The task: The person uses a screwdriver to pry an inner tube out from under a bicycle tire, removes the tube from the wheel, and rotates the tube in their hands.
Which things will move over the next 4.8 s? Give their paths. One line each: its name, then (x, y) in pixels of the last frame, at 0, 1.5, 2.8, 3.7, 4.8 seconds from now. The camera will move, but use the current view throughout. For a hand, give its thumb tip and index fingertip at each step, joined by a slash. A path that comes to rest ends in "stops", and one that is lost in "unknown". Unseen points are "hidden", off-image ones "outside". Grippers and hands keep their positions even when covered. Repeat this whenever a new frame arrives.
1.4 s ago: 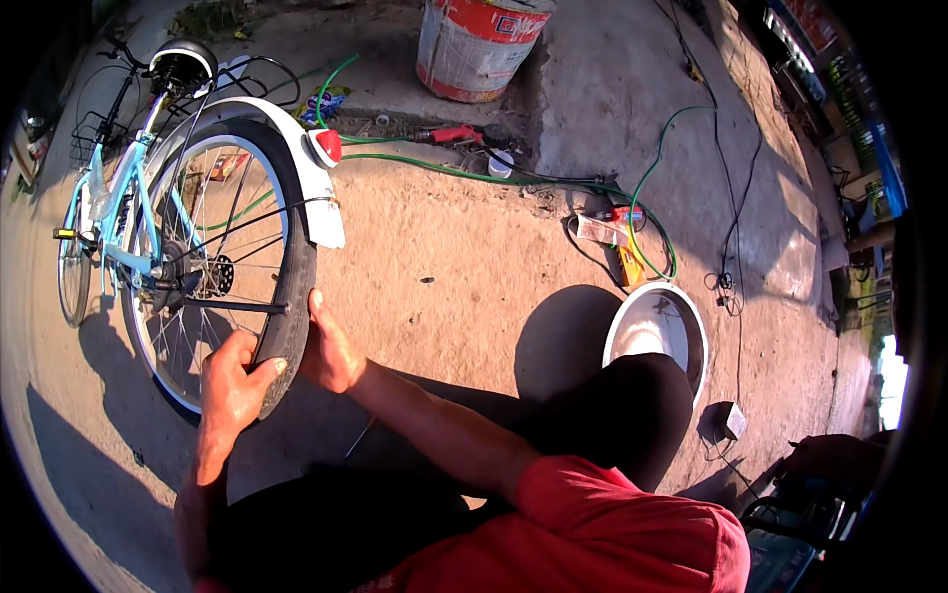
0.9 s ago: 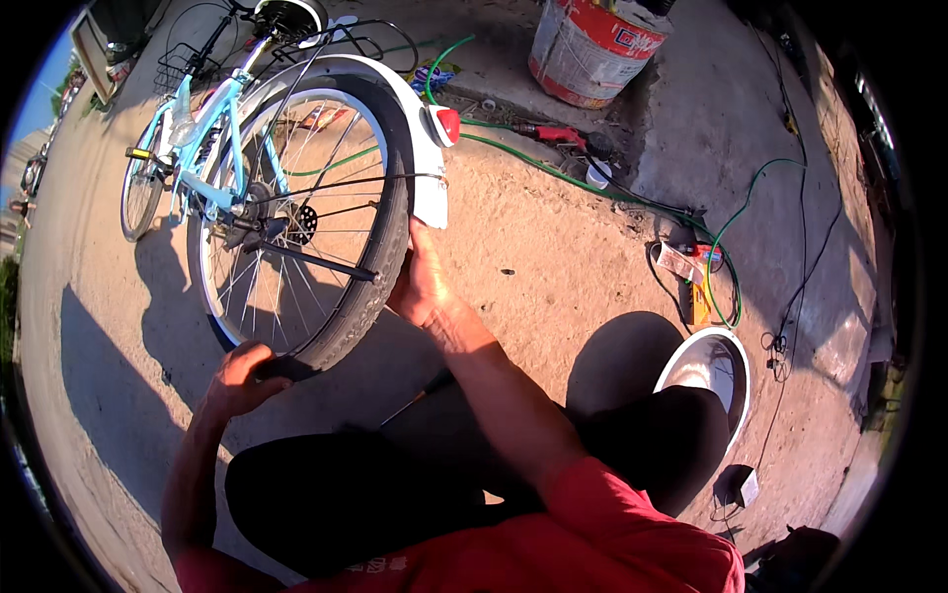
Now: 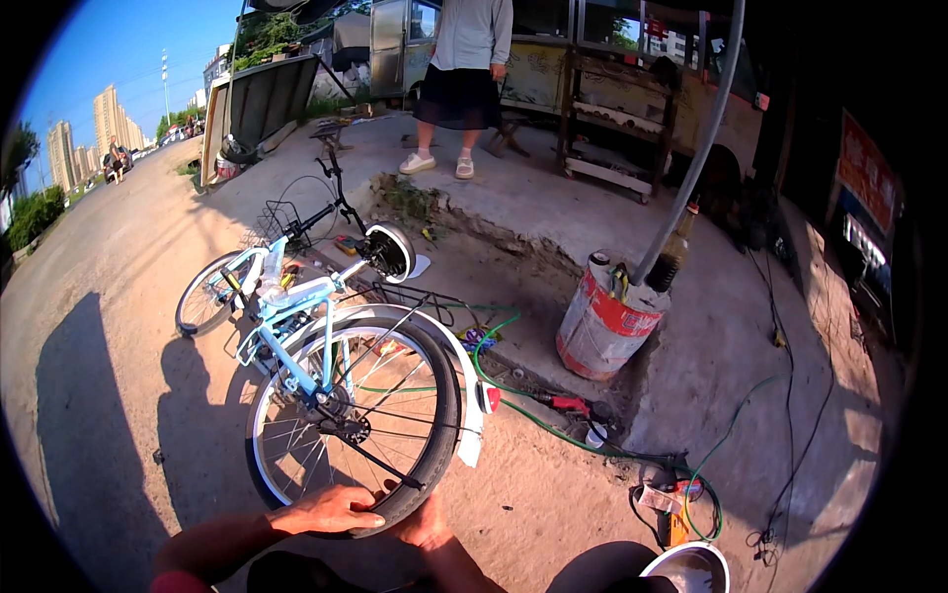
left hand: (379, 518)/(371, 507) (302, 526)/(298, 505) (407, 512)/(400, 500) (355, 528)/(351, 515) (395, 523)/(378, 515)
right hand: (427, 469)/(385, 478) (447, 446)/(409, 459) (425, 499)/(393, 489) (441, 460)/(420, 469) (412, 491)/(367, 493)

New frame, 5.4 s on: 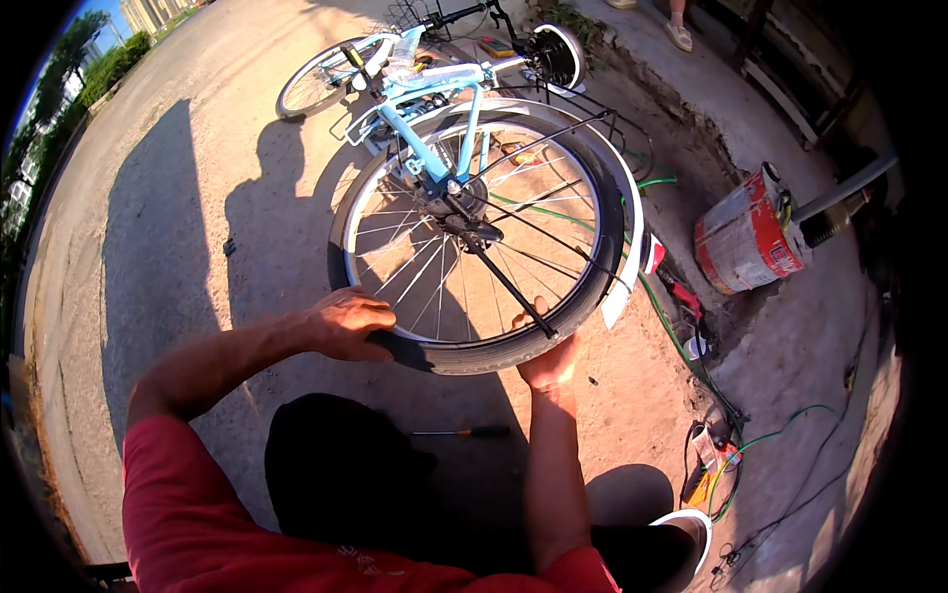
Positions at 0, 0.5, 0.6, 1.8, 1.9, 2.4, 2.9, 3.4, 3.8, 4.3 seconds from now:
left hand: (386, 355)/(383, 329) (457, 373)/(442, 347) (462, 372)/(443, 348) (421, 372)/(407, 350) (431, 374)/(416, 351) (359, 330)/(364, 301) (415, 359)/(397, 332) (440, 361)/(408, 345) (440, 360)/(411, 348) (455, 336)/(429, 334)
right hand: (578, 314)/(548, 302) (507, 321)/(454, 312) (511, 319)/(459, 315) (486, 328)/(443, 327) (502, 328)/(456, 324) (571, 303)/(525, 298) (499, 330)/(455, 328) (518, 317)/(471, 320) stops

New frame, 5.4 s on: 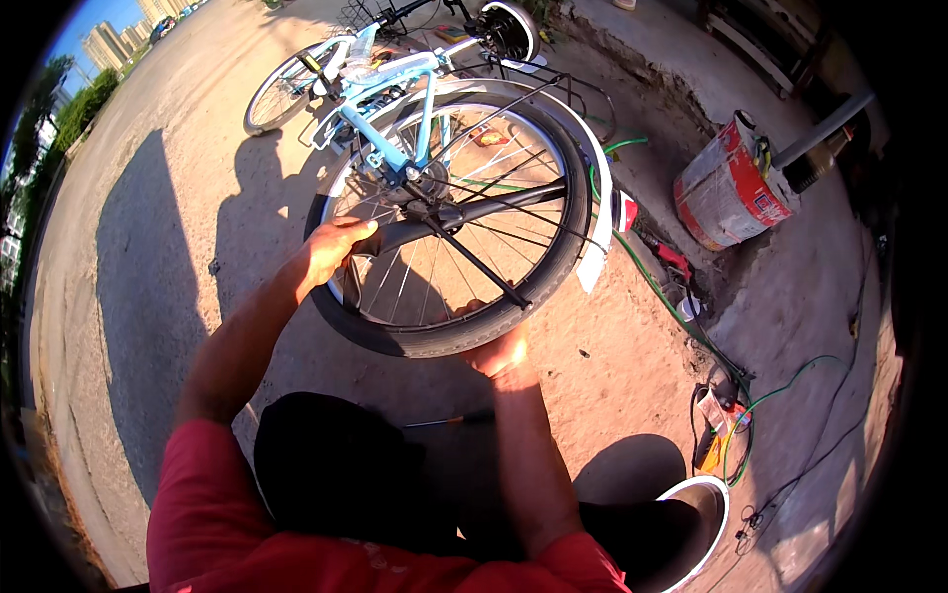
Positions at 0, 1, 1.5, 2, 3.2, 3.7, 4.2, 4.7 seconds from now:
black rubber inner tube: (415, 228) (394, 216) (419, 236) (381, 214) (363, 182) (343, 242) (354, 264) (380, 289)
left hand: (372, 221)/(374, 231) (350, 222)/(337, 235) (410, 313)/(405, 300) (344, 220)/(349, 225) (315, 223)/(329, 224) (371, 350)/(371, 313) (378, 363)/(382, 332) (388, 369)/(396, 346)
right hand: (513, 290)/(482, 304) (576, 282)/(551, 255) (547, 319)/(515, 291) (494, 330)/(471, 307) (567, 289)/(539, 267) (522, 301)/(483, 287) (469, 293)/(431, 299) (456, 287)/(452, 305)

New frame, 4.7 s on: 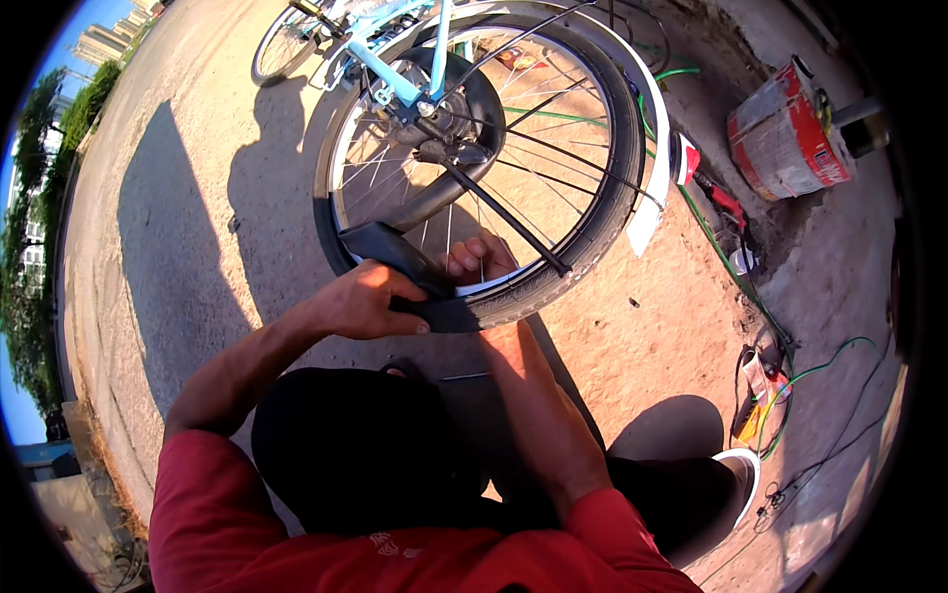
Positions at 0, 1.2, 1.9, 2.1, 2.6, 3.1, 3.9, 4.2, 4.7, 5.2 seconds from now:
black rubber inner tube: (400, 237) (511, 191) (471, 198) (471, 198) (471, 198) (471, 198) (483, 197) (469, 194) (369, 125) (308, 48)
left hand: (414, 327)/(422, 300) (511, 229)/(514, 218) (429, 268)/(438, 266) (442, 290)/(438, 280) (431, 323)/(438, 292) (458, 304)/(430, 300) (484, 261)/(468, 271) (476, 230)/(471, 242) (269, 87)/(292, 103) (116, 14)/outside
right hand: (489, 227)/(485, 248) (513, 229)/(486, 227) (507, 235)/(481, 235) (503, 233)/(481, 235) (489, 225)/(480, 226) (505, 217)/(477, 214) (525, 235)/(490, 225) (515, 237)/(483, 230) (528, 219)/(510, 220) (544, 221)/(520, 215)

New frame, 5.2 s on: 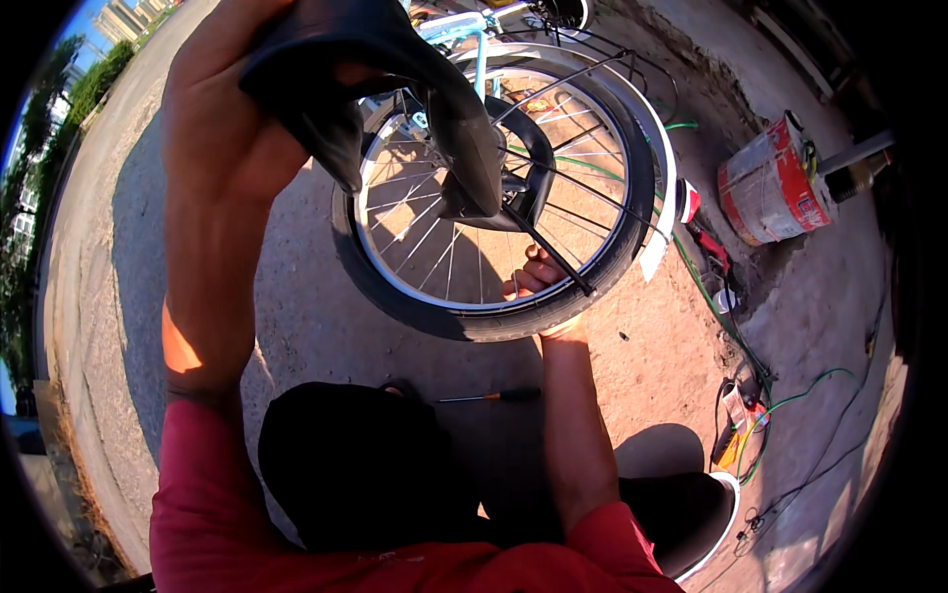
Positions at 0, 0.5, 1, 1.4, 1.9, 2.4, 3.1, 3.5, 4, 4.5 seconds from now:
bicycle rear wheel with black tire: (496, 196) (475, 191) (489, 194) (491, 191) stops
black rubber inner tube: (400, 67) (458, 316) (519, 358) (581, 464) (550, 410) (532, 428) (544, 330) (520, 323) (527, 315) (564, 335)
left hand: outside (633, 431)/(585, 405) (698, 526)/(668, 502) (675, 456)/(627, 422) (630, 391)/(580, 367) (604, 408)/(556, 381) (548, 339)/(509, 323) (502, 364)/(479, 338) (518, 300)/(508, 307) (571, 297)/(559, 310)
right hand: (553, 256)/(532, 248) (531, 247)/(504, 238) (556, 254)/(518, 245) (563, 253)/(518, 243) (628, 328)/(624, 336) (555, 162)/(573, 161) (593, 151)/(609, 137) (604, 90)/(617, 81) (620, 211)/(628, 214) (579, 307)/(574, 323)

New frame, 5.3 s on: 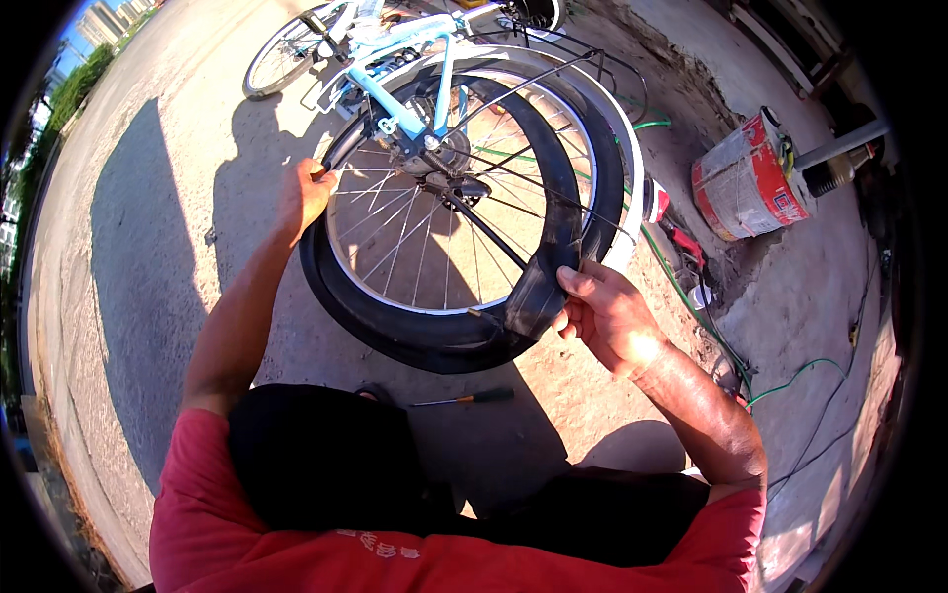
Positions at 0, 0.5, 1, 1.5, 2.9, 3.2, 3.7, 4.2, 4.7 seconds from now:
black rubber inner tube: (530, 304) (539, 290) (531, 274) (519, 259) (489, 221) (509, 236) (493, 244) (512, 262) (509, 270)
green air hose with black end and metal nozzle: (711, 329) (711, 329) (711, 329) (711, 329) (692, 314) (701, 313) (707, 279) (622, 281) (597, 284)
small white plastic cup: (699, 296) (699, 296) (699, 296) (699, 296) (691, 308) (606, 356) stops
wire brush with red handle: hidden hidden hidden hidden (679, 260) (667, 284) (628, 280) hidden hidden
left hand: (337, 170)/(324, 174) (312, 155)/(296, 171) (454, 235)/(454, 199) (502, 281)/(505, 266) (486, 184)/(498, 228) (518, 189)/(528, 238) (506, 173)/(543, 206) (532, 189)/(564, 230) (542, 203)/(561, 236)
right hand: (566, 265)/(556, 278) (579, 244)/(563, 257) (583, 242)/(564, 246) (567, 238)/(545, 247) (681, 284)/(680, 299) (691, 273)/(680, 264) (671, 264)/(667, 243) (586, 283)/(585, 269) (564, 287)/(562, 277)

